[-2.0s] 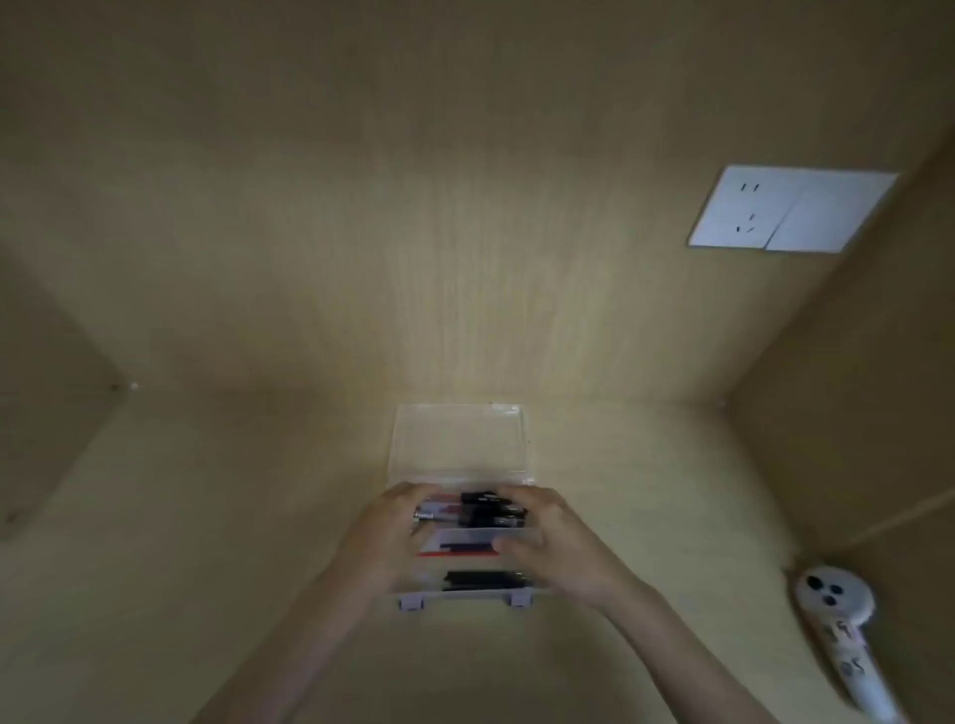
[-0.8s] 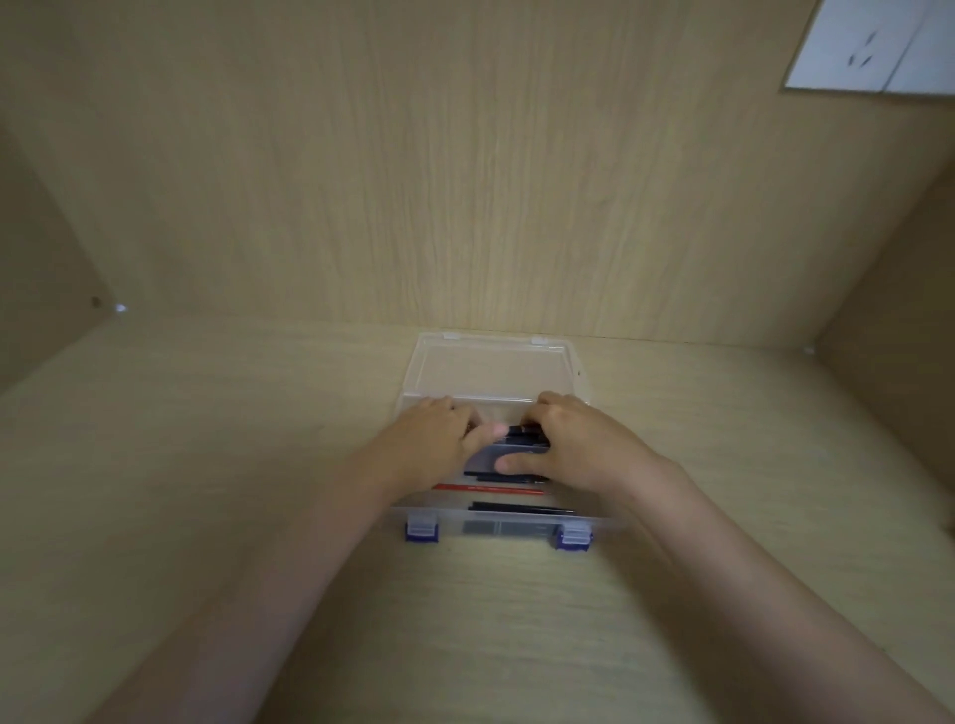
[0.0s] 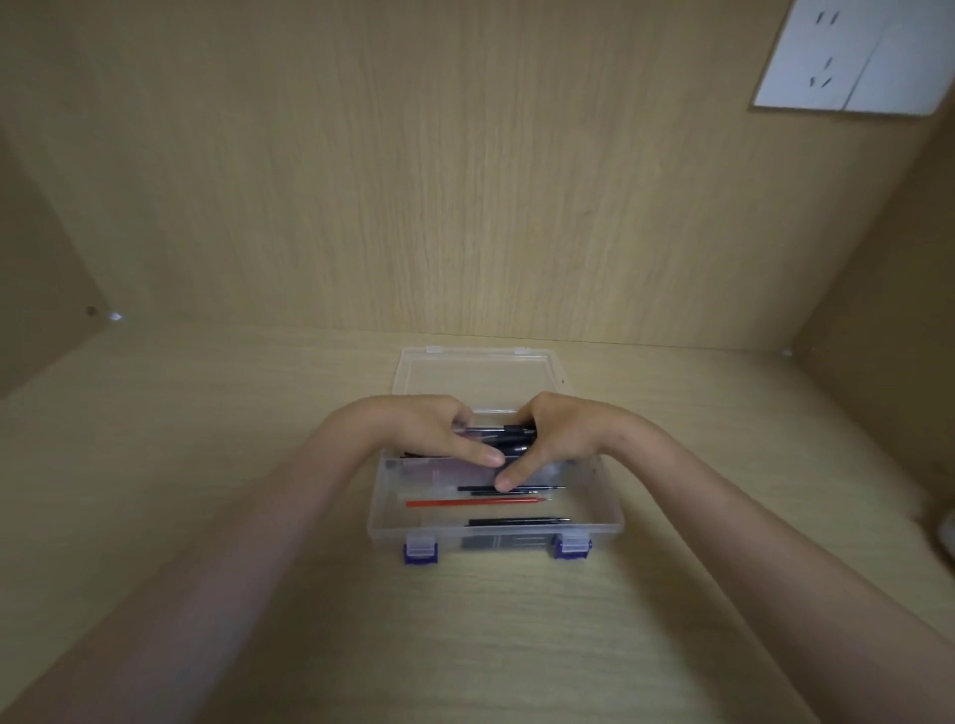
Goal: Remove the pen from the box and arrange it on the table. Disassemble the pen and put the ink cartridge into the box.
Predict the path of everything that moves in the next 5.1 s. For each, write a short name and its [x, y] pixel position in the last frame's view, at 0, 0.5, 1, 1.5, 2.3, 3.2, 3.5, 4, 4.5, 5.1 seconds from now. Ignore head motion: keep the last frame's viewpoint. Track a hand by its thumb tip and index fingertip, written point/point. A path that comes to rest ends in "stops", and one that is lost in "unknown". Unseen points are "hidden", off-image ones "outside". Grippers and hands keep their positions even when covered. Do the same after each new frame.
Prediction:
bunch of gel pens: [494, 439] [499, 424] [521, 588] [498, 591] [508, 622] stops
black-grip gel pen: hidden hidden hidden hidden [510, 688] [503, 703] [514, 604] [505, 525] [503, 533] [491, 541]
clear pen cap with black clip: hidden hidden hidden hidden hidden [562, 703] [558, 599] [535, 505] [538, 517] [562, 519]
left hand: [508, 462]/[481, 455] [505, 459]/[485, 433] [533, 633]/[509, 562] [524, 646]/[503, 522] [505, 670]/[493, 590] [497, 683]/[507, 607] [524, 667]/[529, 580] [526, 528]/[525, 499] [537, 539]/[530, 502] [534, 542]/[534, 516]
right hand: [489, 489]/[501, 463] [511, 467]/[516, 440] [520, 632]/[521, 574] [491, 610]/[510, 522] [529, 691]/[518, 572] outside/[575, 695] [558, 605]/[569, 595] [542, 507]/[539, 499] [546, 508]/[545, 509] [545, 518]/[541, 522]

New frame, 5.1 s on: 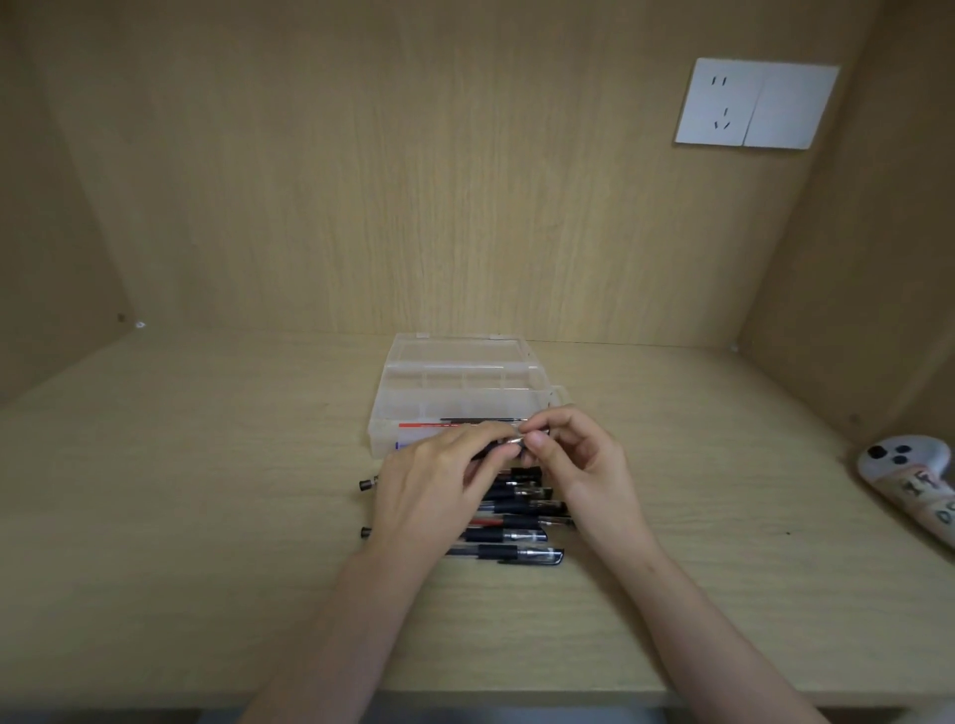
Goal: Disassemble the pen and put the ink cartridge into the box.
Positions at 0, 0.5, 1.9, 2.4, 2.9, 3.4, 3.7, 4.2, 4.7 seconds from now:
black-grip gel pen: [482, 451] [478, 438] [504, 447] stops
clear pen cap with black clip: [539, 433] [577, 446] [565, 488] stops
silver pen tip cone: [515, 440] [516, 426] [540, 439] [541, 435] [546, 427] [575, 465] stops
partly empty black ink refill: hidden hidden hidden hidden hidden hidden hidden [541, 434] [586, 416]
left hand: [517, 441]/[516, 432] [502, 436]/[500, 418] [516, 448]/[506, 434] stops
right hand: [526, 436]/[522, 432] [589, 429]/[583, 444] [529, 447]/[528, 433] [533, 446]/[529, 423] [538, 439]/[535, 424] [572, 463]/[580, 469] [570, 464]/[568, 465] [545, 439]/[535, 420] [638, 393]/[630, 393]

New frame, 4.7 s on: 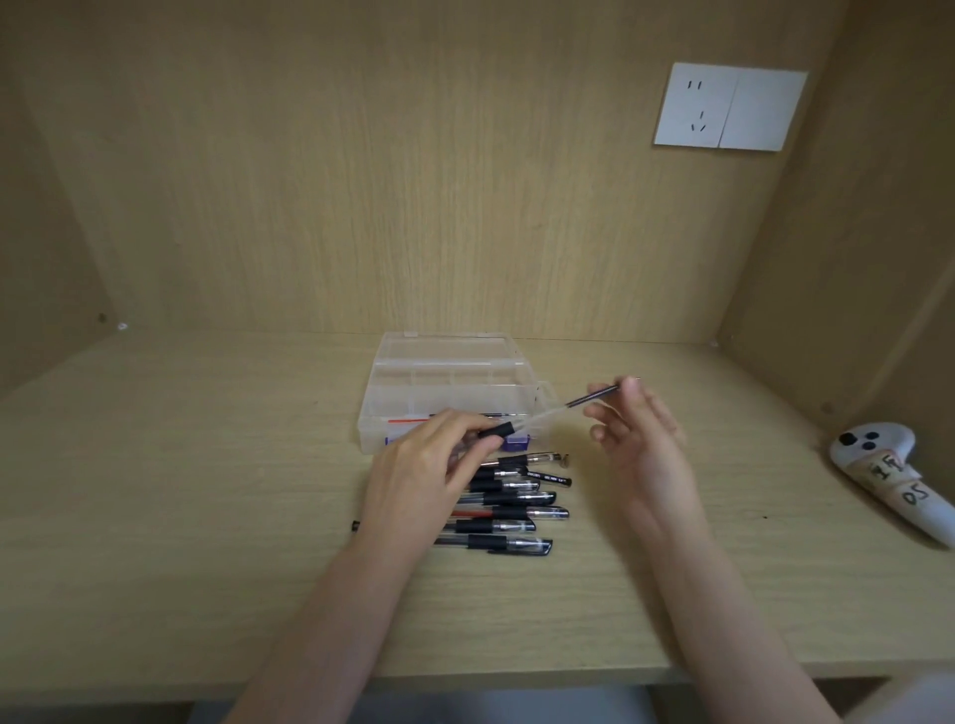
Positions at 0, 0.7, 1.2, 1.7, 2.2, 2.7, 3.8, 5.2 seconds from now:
black-grip gel pen: [491, 433] [479, 425] [476, 425] [477, 426] [476, 426] [469, 419] [471, 421] [482, 437]
silver pen tip cone: [564, 460] [564, 460] [564, 460] [564, 460] [564, 460] [564, 460] [564, 460] [551, 420]
partly empty black ink refill: [570, 405] [573, 462] stops
full black ink refill: hidden hidden hidden hidden [506, 418] [553, 391] [557, 398] [516, 428]
left hand: [499, 436]/[493, 426] [491, 432]/[479, 419] [481, 433]/[474, 423] [481, 434]/[475, 424] [482, 432]/[475, 424] [475, 425]/[466, 415] [479, 426]/[472, 413] [489, 448]/[484, 429]
right hand: [620, 384]/[613, 384] [584, 396]/[580, 403] [487, 416]/[505, 433] [485, 420]/[516, 441] [489, 430]/[494, 423] [598, 376]/[590, 377] [610, 383]/[611, 391] [554, 424]/[551, 411]

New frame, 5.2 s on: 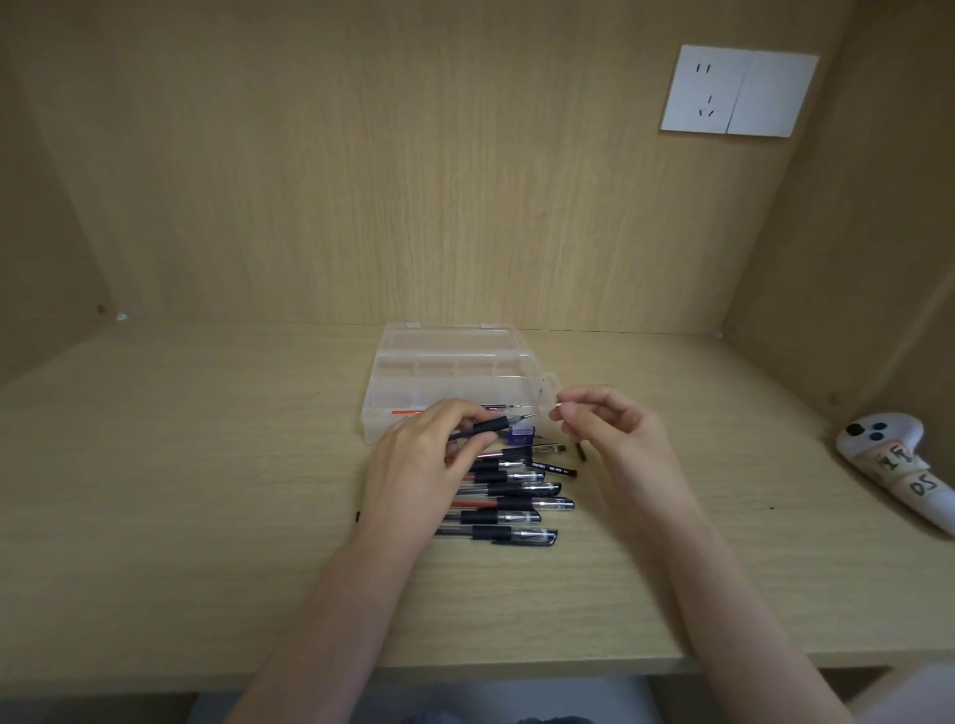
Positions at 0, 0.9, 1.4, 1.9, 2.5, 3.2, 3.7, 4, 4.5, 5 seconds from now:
black-grip gel pen: [486, 427] [498, 438] [497, 436] [495, 435] [499, 441] [494, 421] [496, 427] [499, 429] [502, 444] [499, 424]
clear pen cap with black clip: [557, 469] [557, 469] [557, 469] [557, 469] [557, 469] [559, 468] [561, 427] [558, 426] [536, 444] [541, 417]
silver pen tip cone: [557, 411] [536, 434] [533, 429] [528, 430] [532, 438] [529, 412] [531, 420] [532, 422] hidden hidden
left hand: [494, 438]/[488, 420] [507, 451]/[500, 435] [506, 448]/[497, 430] [505, 448]/[496, 430] [510, 450]/[504, 433] [487, 432]/[493, 412] [492, 435]/[500, 414] [494, 438]/[502, 418] [501, 448]/[509, 429] [496, 433]/[505, 412]
right hand: [559, 414]/[556, 401] [552, 401]/[536, 420] [531, 424]/[528, 421] [519, 425]/[517, 429] [529, 434]/[525, 429] [552, 458]/[559, 458] [574, 417]/[567, 419] [572, 415]/[568, 415] [542, 437]/[535, 431] [570, 401]/[555, 384]

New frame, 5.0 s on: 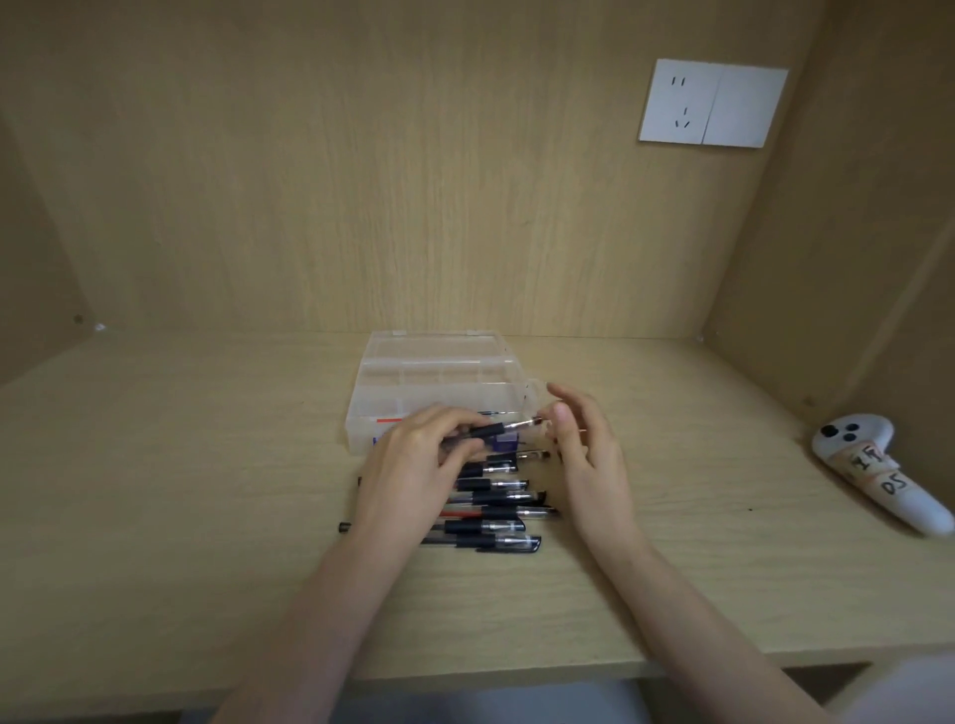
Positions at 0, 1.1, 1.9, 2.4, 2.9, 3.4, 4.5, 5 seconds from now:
black-grip gel pen: [482, 431] [452, 386] stops
clear pen cap with black clip: [524, 424] [484, 386] stops
black-grip gel pen: hidden [481, 486] [483, 461] [482, 450] [464, 458] [449, 451] [474, 460] [480, 459]
clear pen cap with black clip: hidden hidden [522, 455] [524, 444] [514, 453] [494, 481] [487, 497] [487, 497]
left hand: [480, 440]/[489, 419] [482, 483]/[492, 476] [470, 465]/[469, 456] [516, 452]/[507, 433] [503, 452]/[486, 451] [471, 457]/[463, 438] [491, 462]/[490, 453] [484, 469]/[495, 444]
right hand: [553, 408]/[537, 391] [544, 413]/[520, 449] [540, 413]/[514, 444] [505, 443]/[499, 448] [507, 441]/[501, 453] [483, 477]/[482, 466] [498, 462]/[496, 463] [498, 459]/[493, 461]

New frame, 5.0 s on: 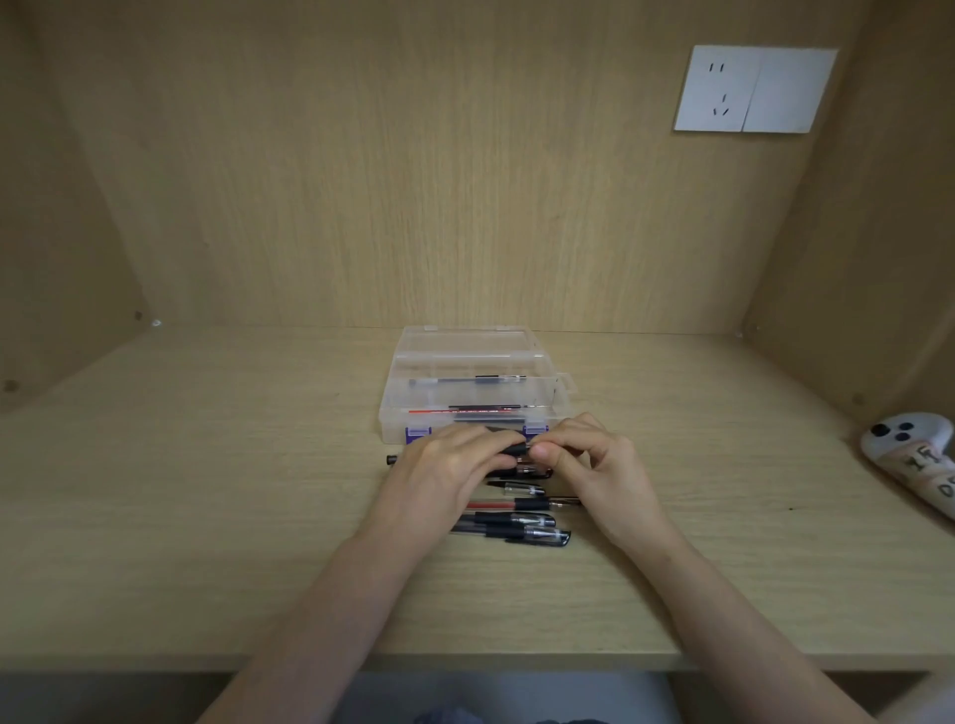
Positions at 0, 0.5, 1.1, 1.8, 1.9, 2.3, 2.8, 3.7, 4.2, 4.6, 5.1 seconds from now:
black-grip gel pen: [509, 449] [504, 454] [504, 446] [496, 443] [487, 437] [487, 436] [495, 441] [490, 434] stops
silver pen tip cone: [533, 446] [528, 454] [533, 444] [538, 438] [553, 428] [527, 471] [576, 489] stops
black ink refill: hidden hidden hidden hidden [519, 432] [519, 431] [532, 438] [617, 440] [596, 474] stops
left hand: [513, 458]/[524, 435] [504, 448]/[517, 450] [506, 452]/[500, 440] [502, 448]/[499, 436] [495, 440]/[495, 427] [497, 440]/[493, 427] [505, 447]/[503, 436] [498, 439]/[498, 429] stops
right hand: [526, 449]/[522, 451] [523, 452]/[516, 451] [522, 454]/[525, 440] [530, 442]/[530, 439] [543, 430]/[544, 426] [513, 469]/[529, 473] [525, 455]/[518, 436] [624, 402]/[614, 410] [574, 397]/[557, 395] [507, 402]/[532, 425] [505, 421]/[522, 420]

